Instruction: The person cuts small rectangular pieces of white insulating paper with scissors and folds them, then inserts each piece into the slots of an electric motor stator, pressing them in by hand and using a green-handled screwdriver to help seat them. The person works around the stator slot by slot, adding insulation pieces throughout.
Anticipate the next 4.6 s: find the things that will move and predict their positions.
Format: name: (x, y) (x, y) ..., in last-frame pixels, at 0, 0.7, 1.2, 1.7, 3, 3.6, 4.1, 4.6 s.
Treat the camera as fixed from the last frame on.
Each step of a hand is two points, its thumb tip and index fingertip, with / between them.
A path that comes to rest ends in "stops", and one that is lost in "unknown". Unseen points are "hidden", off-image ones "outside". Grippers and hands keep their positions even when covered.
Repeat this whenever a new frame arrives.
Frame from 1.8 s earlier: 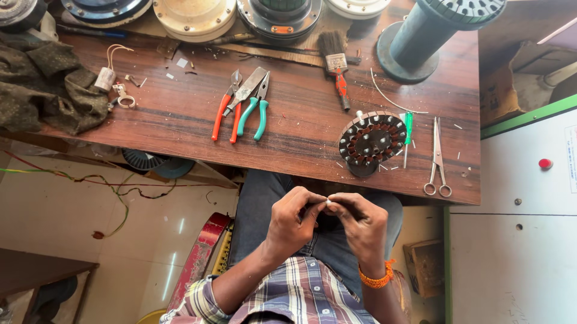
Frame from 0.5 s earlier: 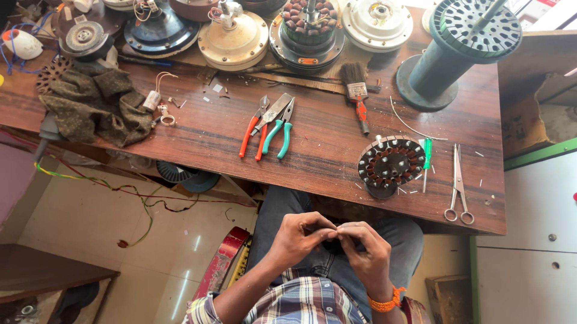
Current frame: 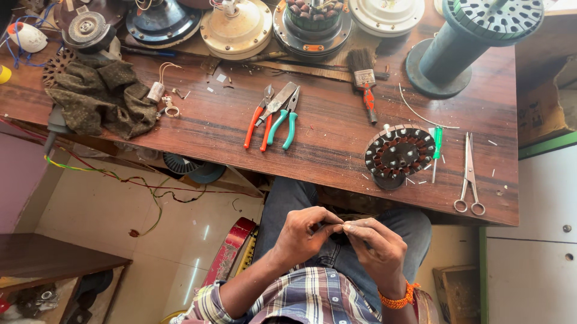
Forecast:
motor stator with shaft: (399, 151) (399, 151) (399, 151) (399, 151) (424, 187) (436, 181) stops
small white insulating paper piece: (343, 225) (352, 218) (362, 224) (360, 240) (440, 203) (443, 197) hidden hidden
left hand: (337, 227)/(337, 223) (346, 221)/(347, 216) (360, 234)/(364, 218) (360, 240)/(356, 236) (414, 197)/(434, 171) (421, 189)/(443, 174) (441, 200)/(457, 167) (428, 195)/(431, 178)
right hand: (348, 230)/(348, 225) (354, 220)/(354, 216) (369, 222)/(368, 219) (364, 236)/(363, 234) (447, 200)/(457, 203) (455, 197)/(454, 191) (458, 195)/(467, 192) (455, 192)/(461, 193)

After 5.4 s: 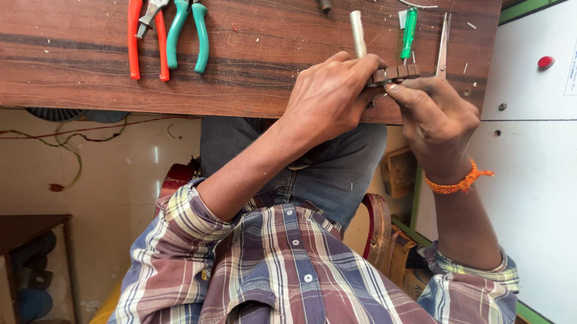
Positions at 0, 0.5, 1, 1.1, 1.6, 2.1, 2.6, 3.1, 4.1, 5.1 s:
motor stator with shaft: (379, 76) (375, 101) (370, 112) (368, 116) (365, 124) (364, 125) (370, 111) (379, 94) (369, 75) (373, 82)
green-handled screwdriver: (408, 38) (408, 38) (408, 38) (408, 38) (408, 38) (408, 38) (408, 38) (408, 38) (451, 88) (433, 106)
left hand: (374, 93)/(374, 73) (374, 118)/(387, 85) (367, 132)/(364, 89) (367, 133)/(363, 97) (361, 142)/(359, 116) (359, 151)/(358, 124) (365, 123)/(366, 89) (366, 109)/(379, 86) (366, 91)/(379, 58) (377, 96)/(388, 64)
right hand: (401, 91)/(396, 89) (382, 112)/(403, 100) (369, 124)/(386, 98) (368, 128)/(385, 102) (368, 137)/(383, 119) (363, 144)/(383, 124) (374, 117)/(395, 94) (420, 108)/(414, 76) (428, 84)/(457, 57) (404, 97)/(417, 82)

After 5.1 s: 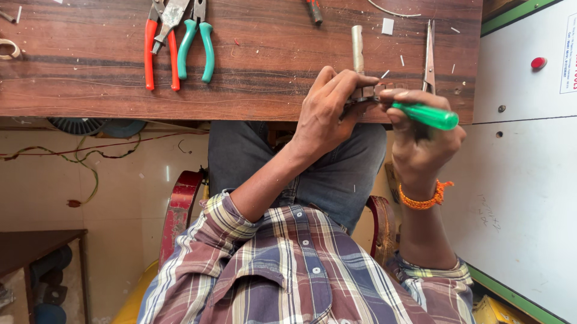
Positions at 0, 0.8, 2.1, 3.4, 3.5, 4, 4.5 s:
motor stator with shaft: (361, 94) (372, 118) (368, 100) (363, 93) (362, 94) (371, 95) (363, 88)
green-handled screwdriver: (417, 112) (458, 146) (466, 114) (461, 108) (460, 105) (447, 108) (407, 60)
left hand: (366, 106)/(373, 77) (371, 141)/(375, 105) (372, 117)/(375, 86) (366, 101)/(363, 75) (364, 101)/(362, 76) (367, 101)/(385, 70) (358, 98)/(366, 71)
right hand: (387, 105)/(399, 92) (431, 142)/(455, 124) (450, 114)/(460, 104) (447, 108)/(454, 94) (444, 107)/(452, 93) (422, 99)/(435, 90) (404, 70)/(412, 66)

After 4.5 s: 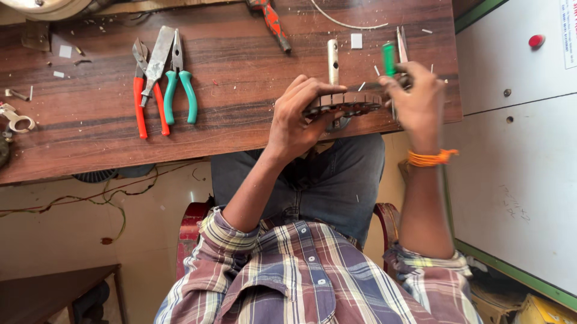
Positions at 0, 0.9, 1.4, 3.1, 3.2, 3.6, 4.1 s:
motor stator with shaft: (340, 105) (336, 103) (340, 110) (329, 78) stops
green-handled screwdriver: (389, 65) (297, 48) stops
metal scissors: (402, 47) (402, 47) (402, 47) (408, 77) (406, 81) (409, 90) (419, 154)
small white insulating paper piece: (65, 51) (65, 51) (65, 51) hidden hidden (89, 146) (77, 173)
left hand: (339, 113)/(340, 88) (336, 117)/(338, 90) (339, 122)/(351, 96) unknown
right hand: (387, 75)/(395, 70) (365, 109)/(357, 111) (355, 108)/(360, 124) (415, 96)/(413, 89) (414, 100)/(414, 94) (422, 122)/(427, 115) (404, 159)/(414, 141)

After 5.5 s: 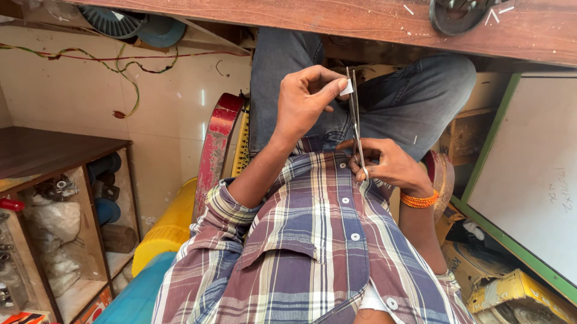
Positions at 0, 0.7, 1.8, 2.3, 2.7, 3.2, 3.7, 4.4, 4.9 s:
metal scissors: (356, 128) (351, 125) (376, 117) (357, 127) (357, 125) (506, 90) outside stops
small white insulating paper piece: (347, 87) (343, 84) (344, 94) (350, 81) (352, 80) (348, 58) (343, 77) (374, 85) (372, 67)
left hand: (343, 80)/(344, 80) (341, 75)/(341, 75) (342, 93)/(344, 80) (346, 77)/(347, 74) (350, 73)/(349, 73) (344, 59)/(343, 58) (338, 76)/(338, 74) (369, 82)/(369, 83) (364, 66)/(366, 59)
right hand: (356, 177)/(339, 150) (354, 174)/(341, 145) (354, 167)/(347, 137) (352, 178)/(337, 142) (351, 175)/(340, 142) (436, 134)/(438, 102) outside (380, 92)/(383, 85) (377, 71)/(378, 59)

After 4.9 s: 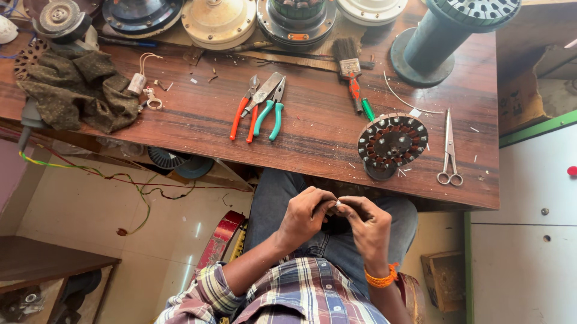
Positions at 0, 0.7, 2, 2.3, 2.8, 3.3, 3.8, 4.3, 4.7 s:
small white insulating paper piece: (338, 203) (347, 201) (333, 206) (332, 204) (330, 199) (327, 194) (336, 210) (340, 227) (355, 222)
left hand: (332, 201)/(333, 198) (343, 206)/(341, 199) (326, 209)/(326, 205) (327, 207)/(327, 202) (325, 204)/(323, 200) (325, 191)/(327, 189) (333, 211)/(333, 204) (335, 229)/(339, 220) (353, 223)/(352, 213)
right hand: (342, 206)/(342, 199) (350, 202)/(352, 192) (336, 208)/(338, 202) (337, 208)/(338, 200) (332, 205)/(331, 199) (331, 200)/(332, 198) (338, 215)/(341, 208) (346, 226)/(345, 225) (360, 221)/(359, 222)

